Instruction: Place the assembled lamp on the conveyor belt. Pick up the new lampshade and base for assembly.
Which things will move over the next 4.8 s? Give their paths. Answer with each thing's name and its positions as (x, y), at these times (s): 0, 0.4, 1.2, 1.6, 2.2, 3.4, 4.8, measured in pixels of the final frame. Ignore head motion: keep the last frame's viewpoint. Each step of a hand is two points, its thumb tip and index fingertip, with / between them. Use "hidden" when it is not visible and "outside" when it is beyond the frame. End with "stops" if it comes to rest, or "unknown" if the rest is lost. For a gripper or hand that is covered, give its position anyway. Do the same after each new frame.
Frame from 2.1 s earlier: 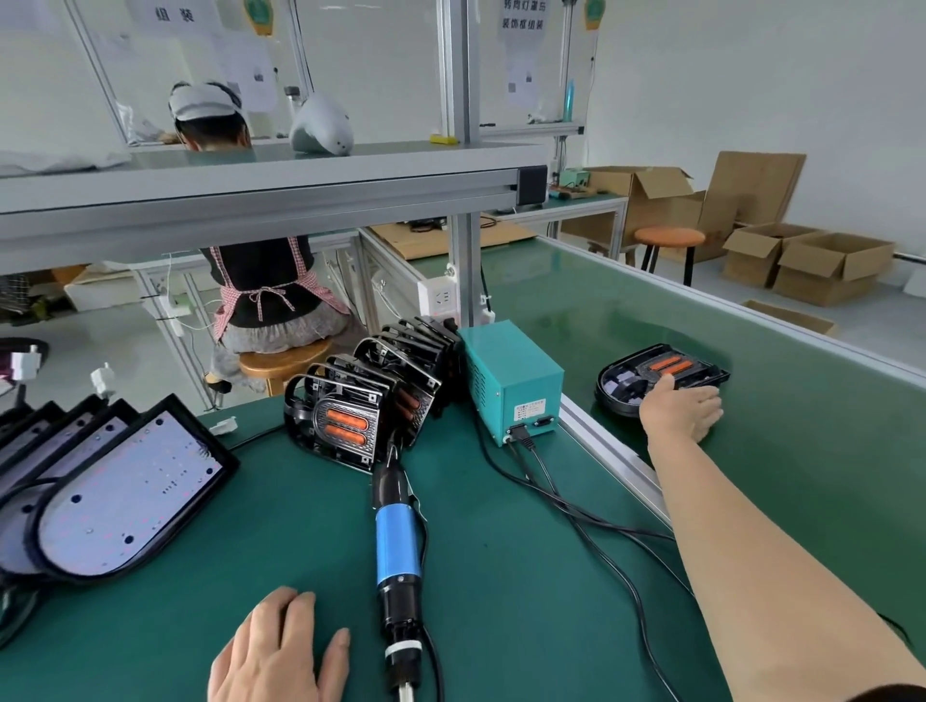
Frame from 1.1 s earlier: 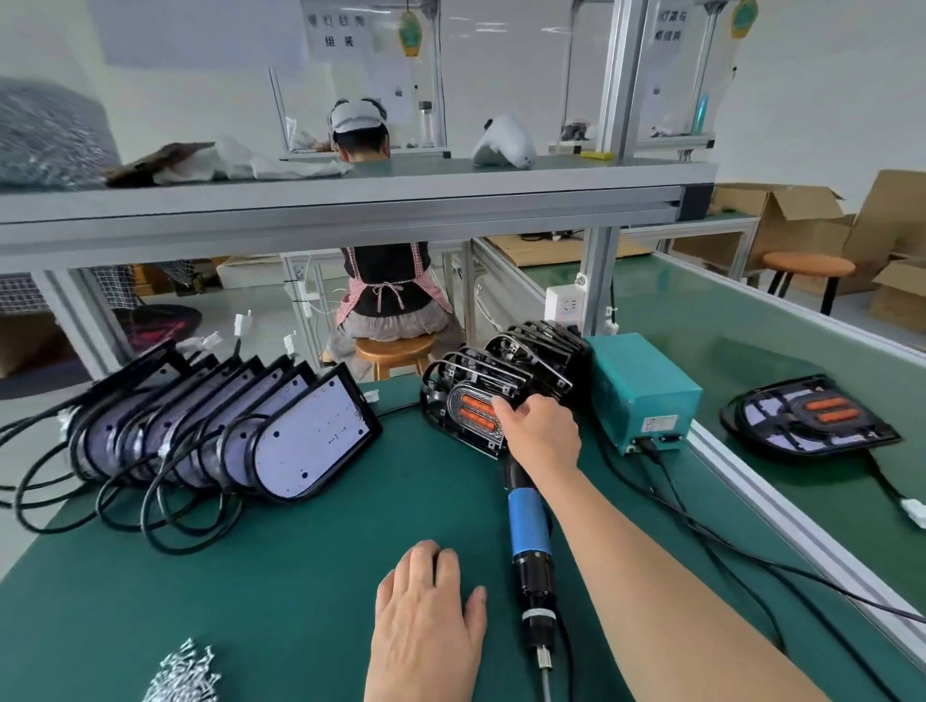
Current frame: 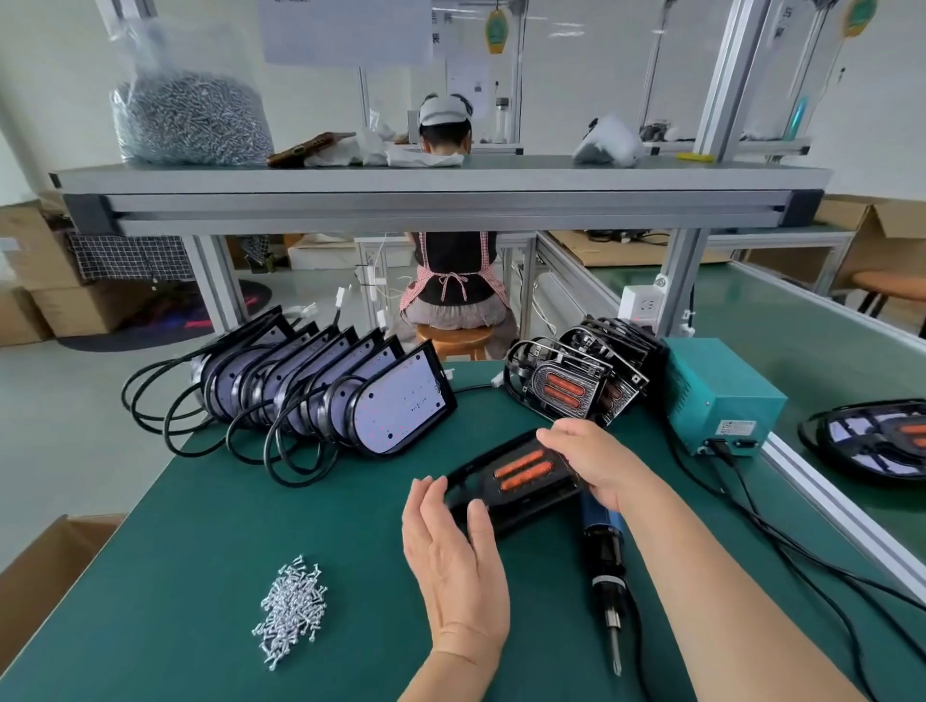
black lampshade frame with orange strips: (509, 482) (480, 498) (473, 539) (470, 539) (472, 539) (526, 557) (503, 469)
lamp base with white LED panel and cable: (399, 401) (399, 401) (399, 401) (399, 401) (406, 400) (413, 486) (473, 573)
left hand: (470, 505)/(445, 478) (467, 513)/(471, 498) (410, 438)/(377, 405) (388, 398)/(352, 378) (371, 399)/(359, 379) (392, 531)/(395, 520) (413, 547)/(411, 512)
right hand: (535, 431)/(547, 444) (492, 460)/(482, 450) (476, 506)/(470, 479) (476, 503)/(470, 476) (475, 505)/(469, 478) (493, 530)/(493, 529) (559, 396)/(545, 403)

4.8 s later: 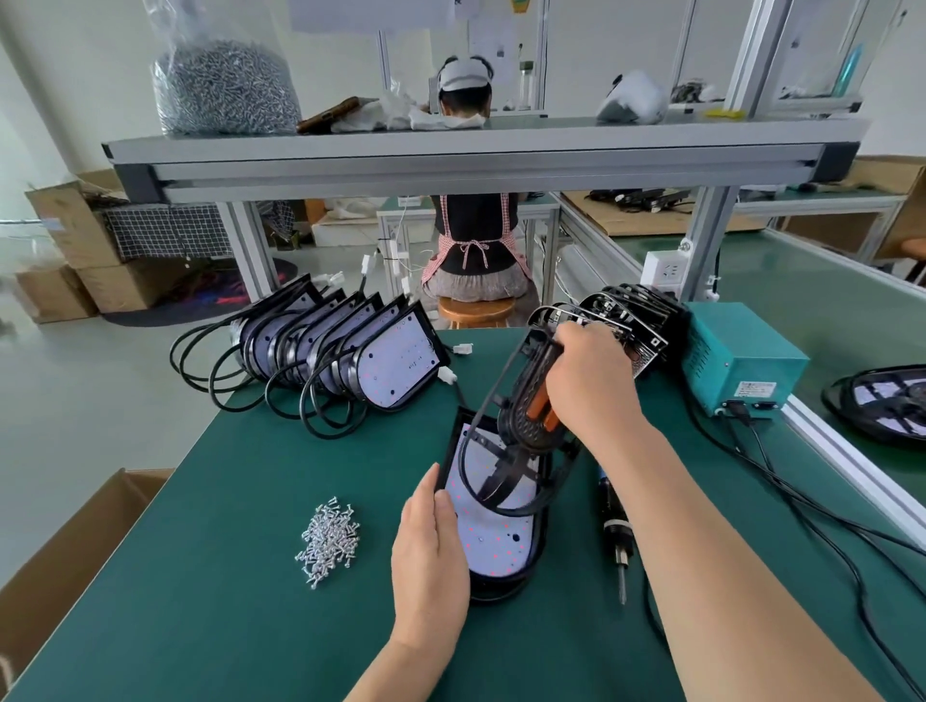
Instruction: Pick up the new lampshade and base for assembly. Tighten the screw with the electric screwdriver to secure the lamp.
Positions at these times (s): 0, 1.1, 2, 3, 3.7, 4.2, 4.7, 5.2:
black lampshade frame with orange strips: (521, 420) (500, 496) (506, 508) (506, 514) (525, 518) stops
lamp base with white LED panel and cable: (492, 510) (501, 527) (527, 545) stops
blue and black electric screwdriver: (612, 499) (612, 499) (612, 499) (612, 499) (612, 499) (624, 447) (719, 442) (720, 403)
small silver screw: hidden hidden hidden hidden hidden (464, 457) (516, 459) (529, 456)
left hand: (437, 488)/(435, 459) (448, 498)/(436, 468) (418, 492)/(429, 484) (337, 503)/(357, 489) (343, 498)/(360, 492) (459, 467)/(462, 453) (509, 461)/(520, 468) (518, 462)/(529, 467)
right hand: (576, 353)/(561, 359) (518, 437)/(495, 422) (495, 498)/(532, 442) (495, 509)/(530, 447) (524, 466)/(555, 436) (603, 452)/(639, 454) (704, 395)/(704, 416) (692, 354)/(700, 365)

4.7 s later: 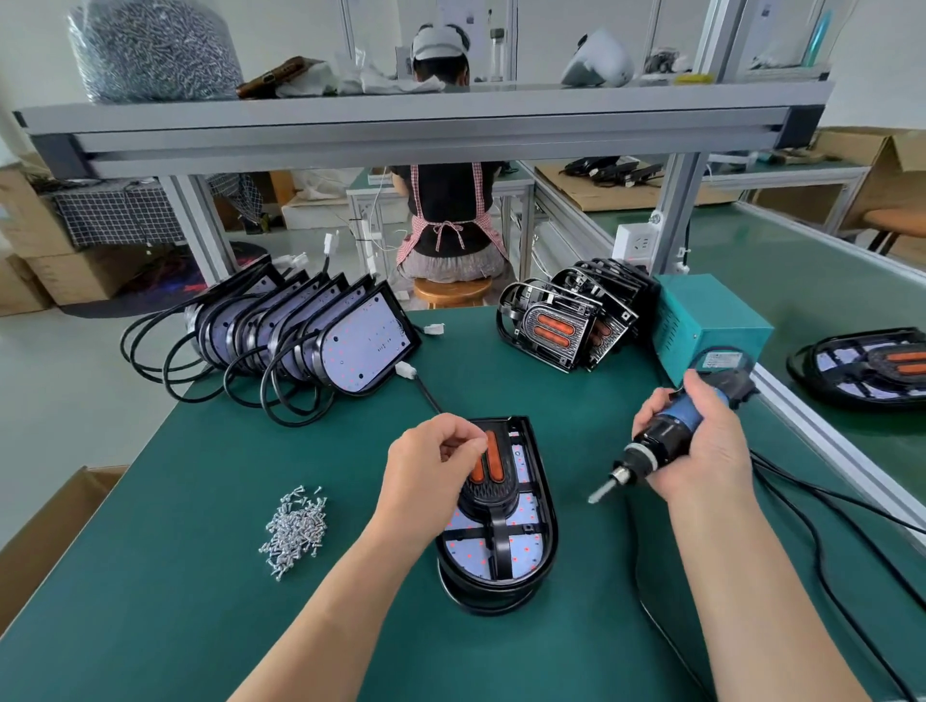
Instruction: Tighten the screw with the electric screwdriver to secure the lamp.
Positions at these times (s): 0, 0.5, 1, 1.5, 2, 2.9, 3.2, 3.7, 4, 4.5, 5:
lamp base with white LED panel and cable: (495, 524) (495, 524) (495, 524) (495, 524) (495, 524) (495, 524) (495, 524) (495, 524) (495, 524) (494, 485) (498, 482)
blue and black electric screwdriver: (686, 412) (685, 373) (667, 368) (663, 373) (669, 372) (670, 370) (669, 368) (671, 359) (659, 350) (617, 296) (578, 306)
small silver screw: (485, 439) (497, 435) (493, 437) (491, 438) (495, 437) (499, 438) (498, 436) (501, 432) (500, 430) (521, 421) (518, 429)
left hand: (478, 441)/(488, 447) (486, 441)/(497, 446) (485, 437)/(496, 439) (484, 442)/(493, 440) (487, 442)/(496, 437) (491, 443)/(500, 438) (490, 439)/(501, 437) (492, 438)/(503, 436) (494, 438)/(505, 424) (492, 461)/(419, 422) (500, 466)/(453, 437)
right hand: (671, 366)/(672, 387) (658, 325)/(666, 336) (641, 323)/(650, 335) (634, 329)/(645, 339) (640, 326)/(651, 337) (640, 325)/(652, 334) (640, 323)/(653, 330) (640, 315)/(652, 326) (634, 305)/(648, 315) (595, 255)/(602, 274) (549, 273)/(563, 285)

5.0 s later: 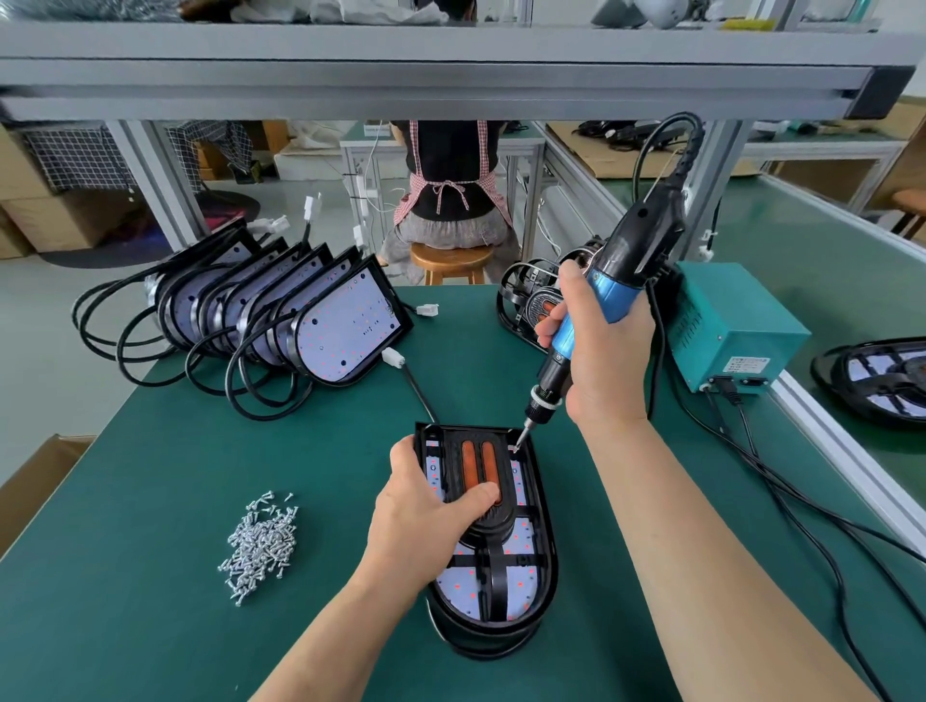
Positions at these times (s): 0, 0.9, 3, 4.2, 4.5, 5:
black lampshade frame with orange strips: (488, 520) (487, 520) (494, 552) stops
lamp base with white LED panel and cable: (489, 549) (489, 548) (496, 581) stops
blue and black electric screwdriver: (596, 310) (575, 313) (745, 413) (738, 427) (737, 421) (735, 408)
small silver screw: hidden hidden hidden hidden (316, 483) (431, 472)
left hand: (493, 487)/(442, 447) (489, 485)/(439, 447) (310, 482)/(287, 482) (285, 501)/(299, 495) (310, 482)/(314, 474) (412, 487)/(426, 480)
right hand: (564, 266)/(579, 282) (536, 286)/(550, 299) (729, 330)/(731, 363) (713, 347)/(743, 382) (719, 349)/(739, 378) (718, 336)/(733, 368)

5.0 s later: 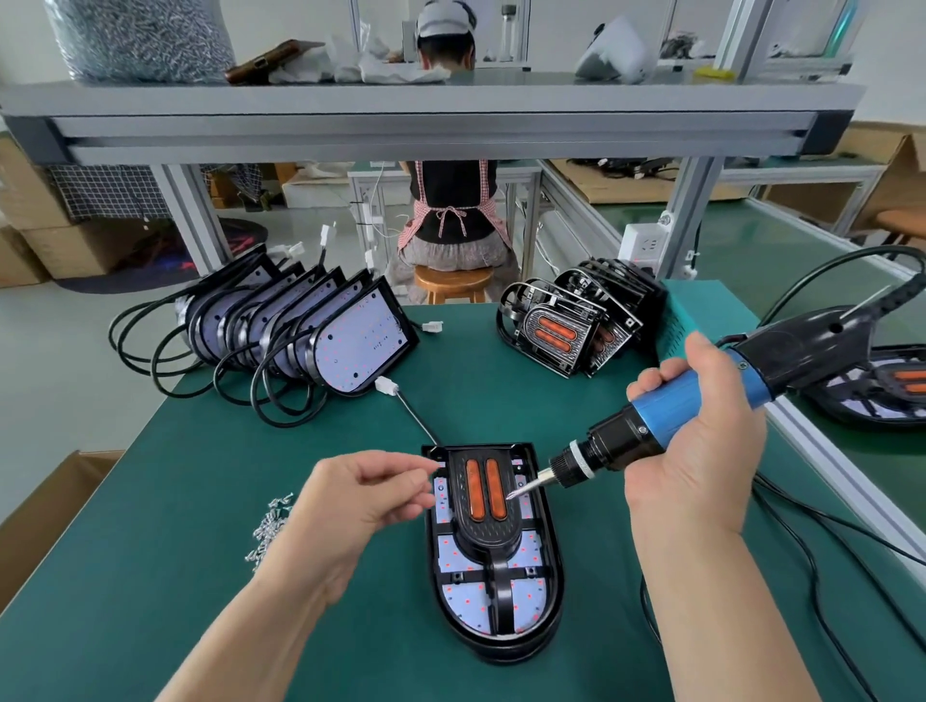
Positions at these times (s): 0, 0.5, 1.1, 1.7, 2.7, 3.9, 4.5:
blue and black electric screwdriver: (697, 400) (690, 399) (682, 405) (684, 404) (660, 390) (587, 409) (586, 418)
small silver screw: (438, 466) (488, 492) (498, 499) (498, 491) (491, 497) (535, 567) (535, 570)
left hand: (421, 480)/(434, 472) (475, 496)/(488, 490) (491, 512)/(501, 501) (483, 502)/(506, 472) (489, 511)/(498, 445) (492, 506)/(448, 474) (494, 506)/(448, 467)
right hand: (681, 339)/(695, 365) (677, 339)/(689, 366) (667, 348)/(682, 371) (667, 353)/(676, 370) (646, 330)/(656, 351) (544, 376)/(570, 381) (540, 393)/(558, 401)

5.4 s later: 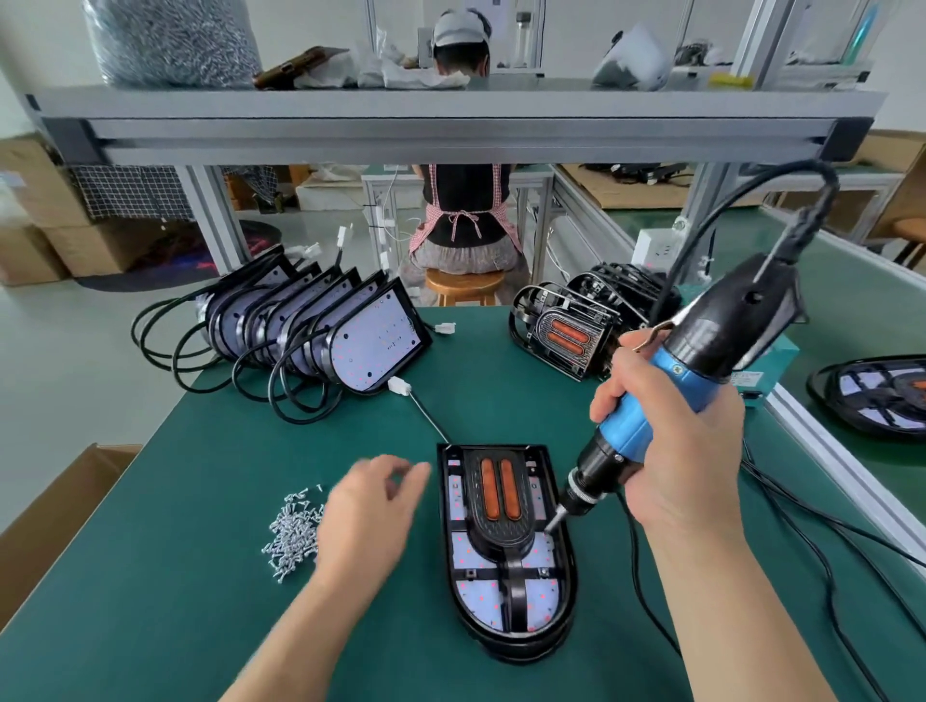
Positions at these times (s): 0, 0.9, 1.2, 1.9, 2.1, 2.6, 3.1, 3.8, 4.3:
blue and black electric screwdriver: (655, 402) (652, 412) (673, 406) (676, 401) (674, 403) (627, 417) (563, 428) (520, 418) (500, 417)
small silver screw: hidden (438, 480) (483, 507) (488, 505) (489, 506) (471, 533) (468, 573) stops
left hand: (423, 466)/(411, 466) (434, 490)/(439, 476) (481, 511)/(490, 449) (486, 514)/(495, 447) (484, 511)/(498, 451) (455, 529)/(452, 438) (489, 485)/(459, 494) (487, 496)/(466, 487) (479, 500)/(465, 495)
right hand: (611, 357)/(630, 352) (618, 362)/(638, 364) (661, 362)/(677, 368) (656, 354)/(672, 357) (653, 352)/(673, 362) (598, 367)/(617, 364) (521, 388)/(537, 383) (473, 388)/(488, 377) (451, 392)/(472, 401)

